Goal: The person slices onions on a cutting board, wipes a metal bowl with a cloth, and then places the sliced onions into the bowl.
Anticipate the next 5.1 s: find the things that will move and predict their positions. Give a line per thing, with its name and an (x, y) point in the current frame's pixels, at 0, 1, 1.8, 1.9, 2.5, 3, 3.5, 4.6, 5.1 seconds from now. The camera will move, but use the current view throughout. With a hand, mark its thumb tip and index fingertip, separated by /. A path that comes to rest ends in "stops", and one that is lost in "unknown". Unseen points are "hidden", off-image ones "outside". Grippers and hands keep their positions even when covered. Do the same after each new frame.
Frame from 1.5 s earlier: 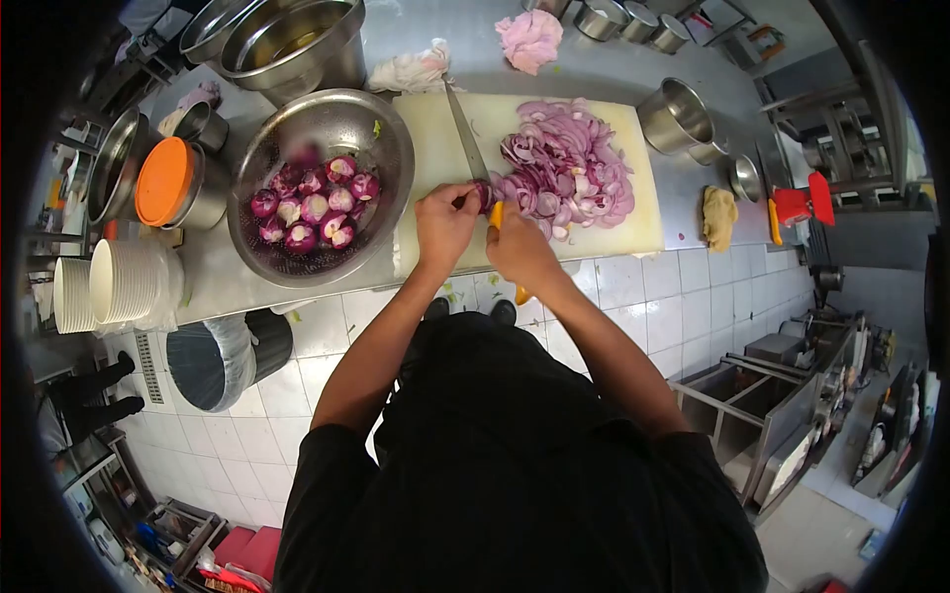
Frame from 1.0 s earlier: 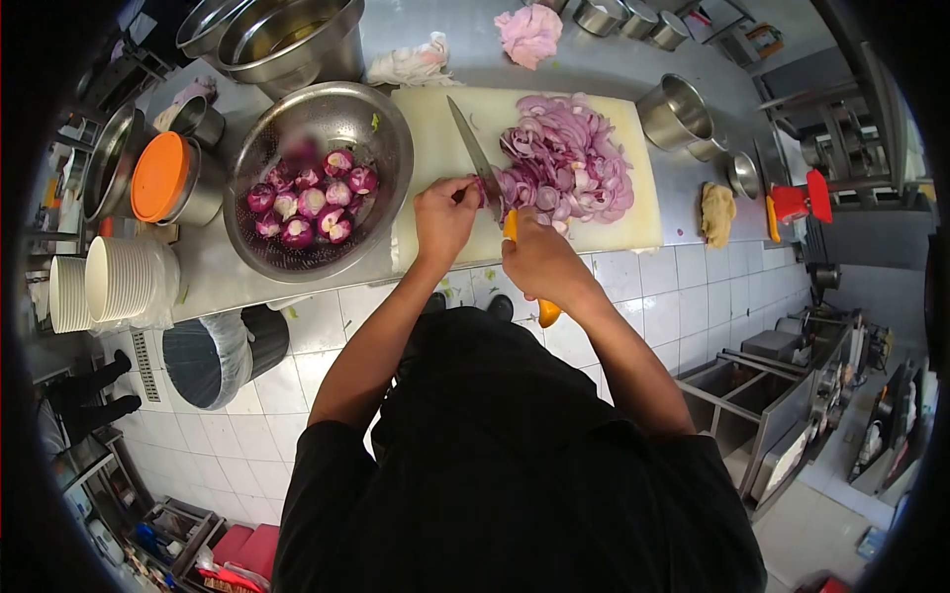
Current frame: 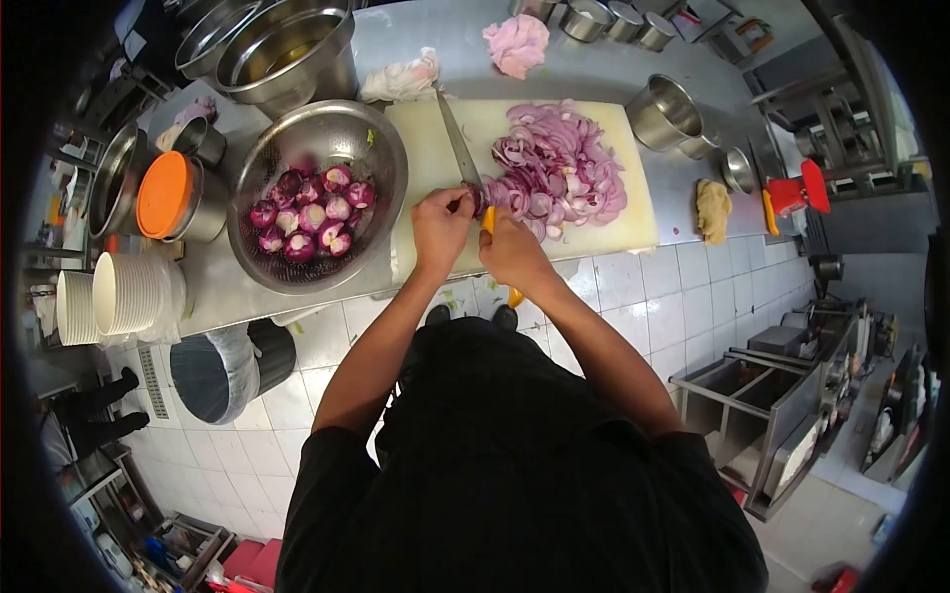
chef's knife with orange handle: (473, 181) (502, 207) (500, 194) (502, 190) (491, 195) (470, 188) (504, 179) (505, 213) (485, 190)
small peeled red onion: hidden (358, 196) (475, 195) (471, 195) (469, 194) (472, 195) (480, 186) (476, 209) (478, 208)
left hand: (467, 197)/(465, 191) (365, 211)/(362, 184) (474, 209)/(478, 186) (470, 213)/(470, 190) (469, 206)/(465, 189) (469, 211)/(465, 193) (453, 192)/(450, 168) (478, 221)/(475, 204) (470, 212)/(469, 203)
right hand: (488, 226)/(498, 214) (512, 246)/(521, 230) (516, 236)/(528, 220) (517, 238)/(529, 222) (509, 245)/(520, 229) (488, 233)/(499, 218) (515, 224)/(524, 216) (520, 252)/(531, 237) (496, 236)/(508, 223)

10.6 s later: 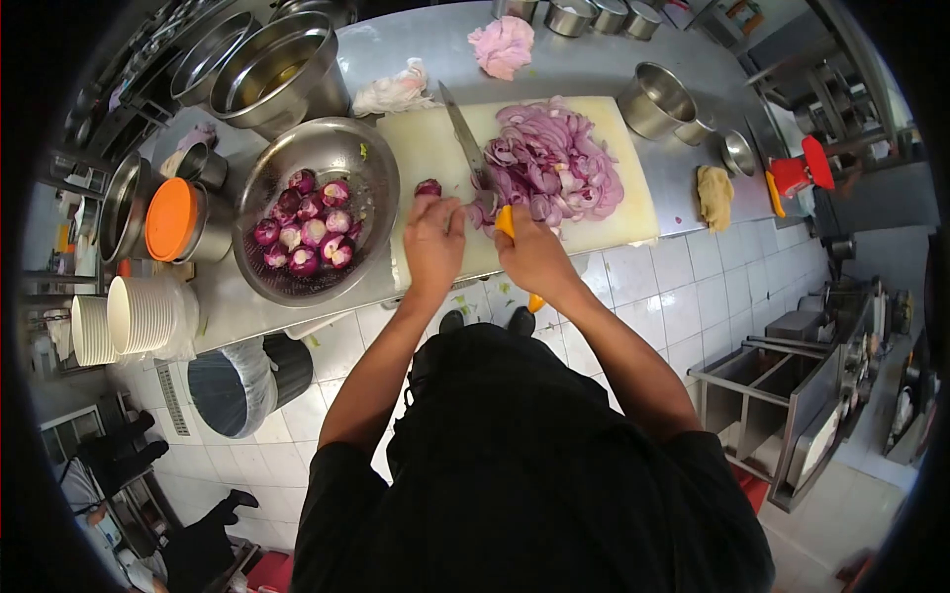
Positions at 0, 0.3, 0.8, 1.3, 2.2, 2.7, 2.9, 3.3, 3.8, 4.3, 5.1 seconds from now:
chef's knife with orange handle: (487, 190) (483, 219) (482, 212) (467, 199) (472, 206) (460, 200) (462, 196) (476, 201) (468, 211) (465, 198) (471, 212)
red onion half: (427, 190) (431, 191) (452, 208) stops
left hand: (460, 212)/(455, 198) (438, 204)/(434, 182) (452, 217)/(448, 205) (449, 217)/(448, 203) (447, 213)/(446, 205) (446, 214)/(445, 206) (447, 213)/(447, 204) (446, 209)/(449, 200) (453, 211)/(450, 209) stops
right hand: (499, 232)/(513, 218) (500, 262)/(511, 246) (498, 250)/(511, 235) (483, 231)/(493, 219) (486, 242)/(498, 231) (481, 254)/(491, 235) (479, 238)/(490, 221) (492, 239)/(504, 220) (485, 253)/(493, 234) (482, 240)/(491, 226) (488, 252)/(498, 237)

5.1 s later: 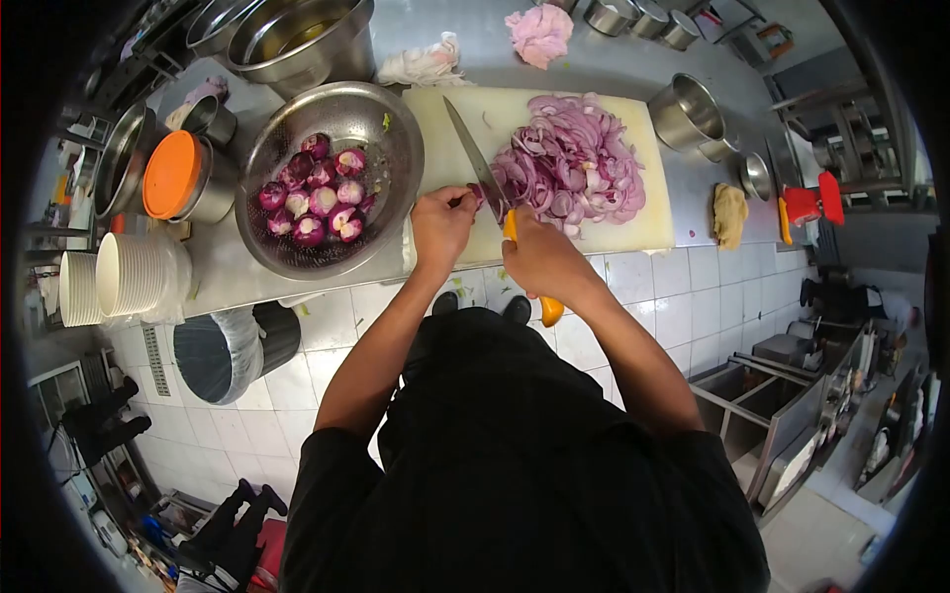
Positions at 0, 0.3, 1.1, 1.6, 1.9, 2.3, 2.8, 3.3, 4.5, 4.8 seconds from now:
chef's knife with orange handle: (497, 200) (478, 179) (493, 204) (477, 178) (502, 176) (491, 208) (516, 196) (517, 199) (502, 215) (501, 207)
small peeled red onion: hidden hidden hidden hidden hidden hidden hidden (478, 207) (472, 187) (471, 181)
left hand: (469, 197)/(470, 196) (469, 196)/(469, 196) (471, 196)/(473, 195) (468, 195)/(469, 192) (474, 213)/(468, 198) (355, 188)/(346, 164) (314, 170)/(306, 143) (470, 221)/(487, 193) (469, 187)/(464, 176) (467, 179)/(463, 172)
right hand: (511, 244)/(521, 229) (494, 227)/(504, 213) (511, 250)/(520, 237) (493, 225)/(502, 210) (508, 221)/(519, 208) (504, 251)/(515, 235) (528, 241)/(539, 223) (529, 241)/(541, 221) (516, 261)/(528, 244) (510, 249)/(524, 235)

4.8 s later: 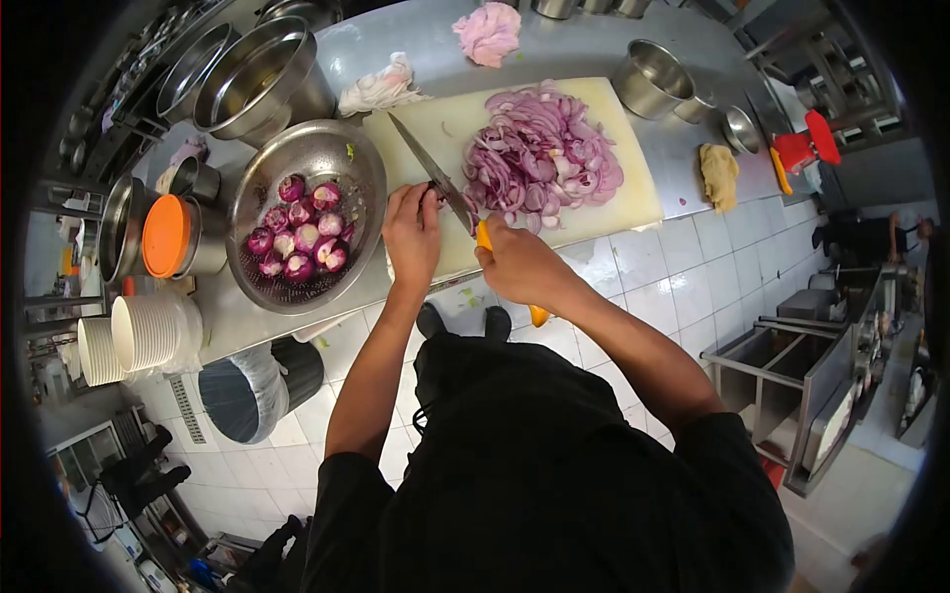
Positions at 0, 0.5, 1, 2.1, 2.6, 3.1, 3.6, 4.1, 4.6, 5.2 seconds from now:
chef's knife with orange handle: (465, 212) (446, 190) (546, 182) (485, 207) (483, 207) (458, 188) (463, 189) (460, 196) (469, 192) (458, 202)
small peeled red onion: (435, 193) (439, 196) hidden (456, 212) (453, 203) (454, 201) (450, 204) stops
left hand: (430, 192)/(426, 185) (440, 199)/(426, 185) (463, 160)/(479, 132) (457, 225)/(447, 208) (450, 210)/(446, 200) (446, 208)/(445, 200) (445, 209)/(443, 200) (444, 208)/(444, 201) (447, 207)/(451, 194) (447, 207)/(447, 208)
right hand: (481, 251)/(494, 235) (462, 235)/(472, 219) (554, 230)/(563, 224) (504, 245)/(515, 229) (499, 240)/(509, 225) (481, 226)/(491, 210) (484, 222)/(492, 208) (477, 235)/(488, 222) (488, 228)/(498, 211) (481, 245)/(489, 227)

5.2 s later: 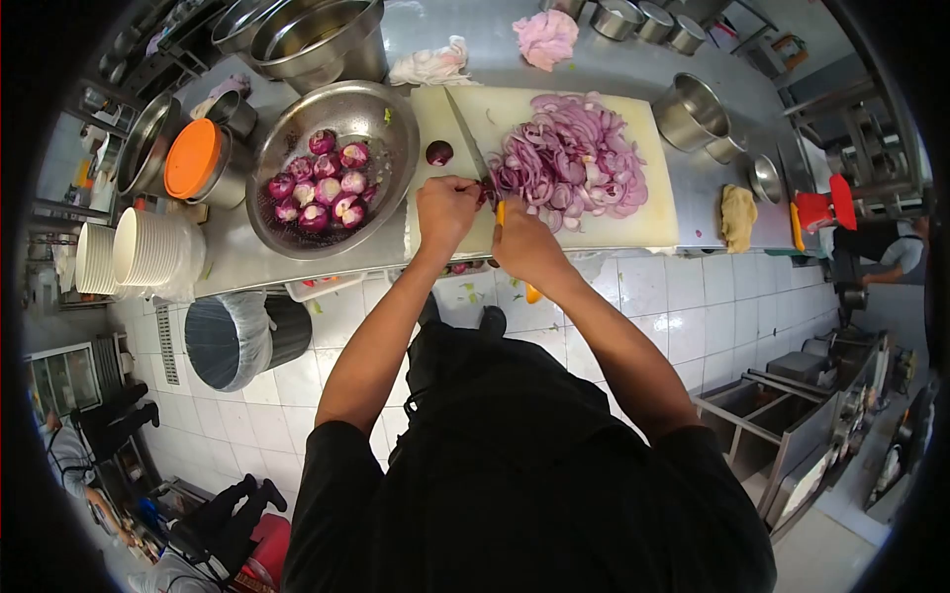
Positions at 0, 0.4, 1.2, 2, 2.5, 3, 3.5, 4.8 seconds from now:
dark red onion half: (438, 153) (438, 153) (438, 153) (438, 153) (468, 182) stops
left hand: (475, 187)/(476, 189) (471, 184)/(474, 188) (471, 186)/(475, 189) (466, 180)/(465, 164) (468, 194)/(471, 172) (467, 197)/(463, 182) stops
right hand: (502, 230)/(512, 215) (500, 227)/(509, 211) (504, 231)/(511, 214) (507, 212)/(520, 202) (512, 229)/(524, 216) (495, 217)/(504, 203) (504, 217)/(514, 208) (492, 213)/(501, 197)

